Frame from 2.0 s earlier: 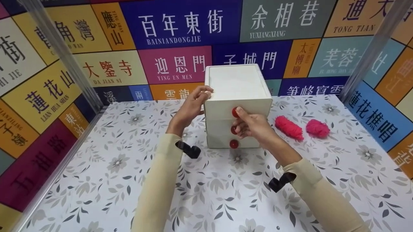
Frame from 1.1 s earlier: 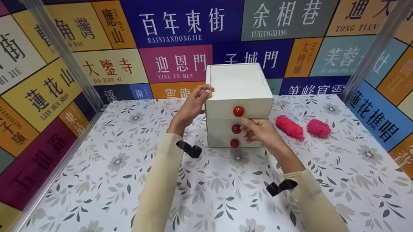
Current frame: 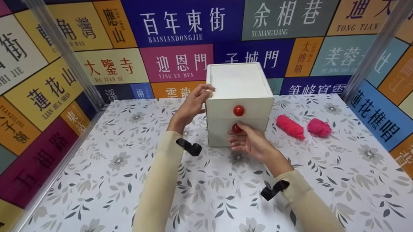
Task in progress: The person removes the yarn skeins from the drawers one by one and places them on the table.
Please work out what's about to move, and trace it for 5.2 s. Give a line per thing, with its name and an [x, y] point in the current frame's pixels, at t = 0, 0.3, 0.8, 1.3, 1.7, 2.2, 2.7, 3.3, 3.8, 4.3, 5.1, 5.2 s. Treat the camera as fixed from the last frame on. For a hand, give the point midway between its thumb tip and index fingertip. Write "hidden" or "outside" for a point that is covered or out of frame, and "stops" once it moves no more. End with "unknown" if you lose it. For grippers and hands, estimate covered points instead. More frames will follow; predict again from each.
white middle drawer with red knob: [236, 125] [236, 125] [237, 125] [237, 128] [237, 132] [238, 137] [239, 142] [239, 147] [241, 150] [241, 154] [241, 156] [242, 157]
right hand: [238, 125] [238, 125] [237, 126] [237, 129] [237, 135] [239, 144] [240, 151] [241, 160] [243, 168] [243, 176] [243, 183] [245, 184]

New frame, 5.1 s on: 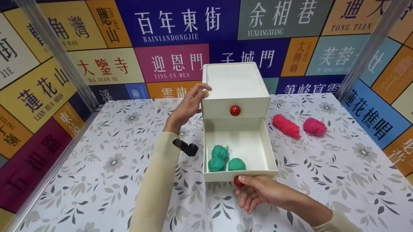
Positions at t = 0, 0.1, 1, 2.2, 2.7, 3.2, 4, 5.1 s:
oblong green yarn skein: [219, 159] [219, 159] [219, 159] [219, 159] [218, 161] [217, 162] [231, 143] [276, 123]
right hand: [241, 184] [242, 185] [251, 177] [224, 148] [220, 150] [220, 153] [238, 132] [288, 114]

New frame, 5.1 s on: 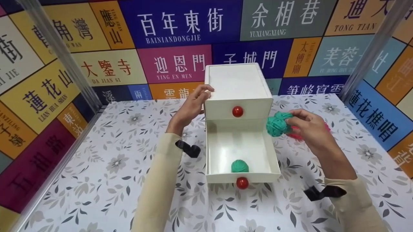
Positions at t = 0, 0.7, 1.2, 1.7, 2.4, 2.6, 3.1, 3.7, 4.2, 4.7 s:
oblong green yarn skein: [279, 124] [292, 120] [296, 132] [297, 138] [298, 144] stops
right hand: [291, 115] [304, 113] [304, 126] [302, 132] [307, 134] [308, 130] [296, 121] [276, 125] [266, 132] [246, 141]

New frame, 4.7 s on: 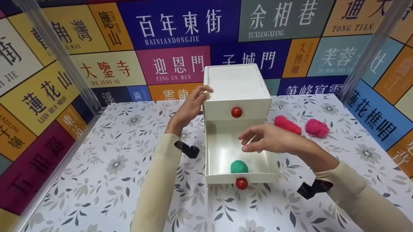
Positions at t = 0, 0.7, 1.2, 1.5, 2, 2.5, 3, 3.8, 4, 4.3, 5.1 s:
round green yarn ball: [239, 168] [239, 168] [239, 167] [240, 165] [246, 152] [261, 145] [285, 137] [315, 127] [318, 126] [323, 130] [324, 144]
right hand: [245, 142] [236, 161] [240, 167] [241, 163] [247, 147] [262, 139] [287, 129] [319, 120] [323, 119] [326, 121] [325, 133]

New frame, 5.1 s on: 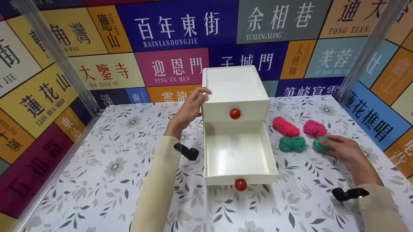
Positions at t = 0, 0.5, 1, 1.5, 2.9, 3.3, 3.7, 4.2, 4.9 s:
right hand: [323, 134] [327, 131] [320, 121] [298, 125] [255, 184] [249, 191] [240, 187] [238, 183] [237, 172]

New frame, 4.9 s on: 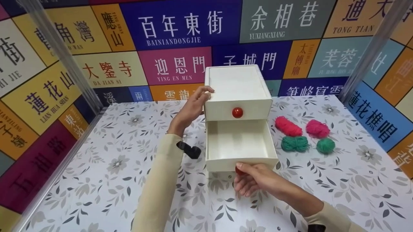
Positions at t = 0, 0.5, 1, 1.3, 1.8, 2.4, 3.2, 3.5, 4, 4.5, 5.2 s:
white middle drawer with red knob: [240, 151] [239, 147] [238, 140] [237, 137] [235, 129] stops
right hand: [239, 171] [239, 160] [238, 150] [236, 142] [235, 132] [235, 130] [240, 140] [242, 142] [236, 142] stops

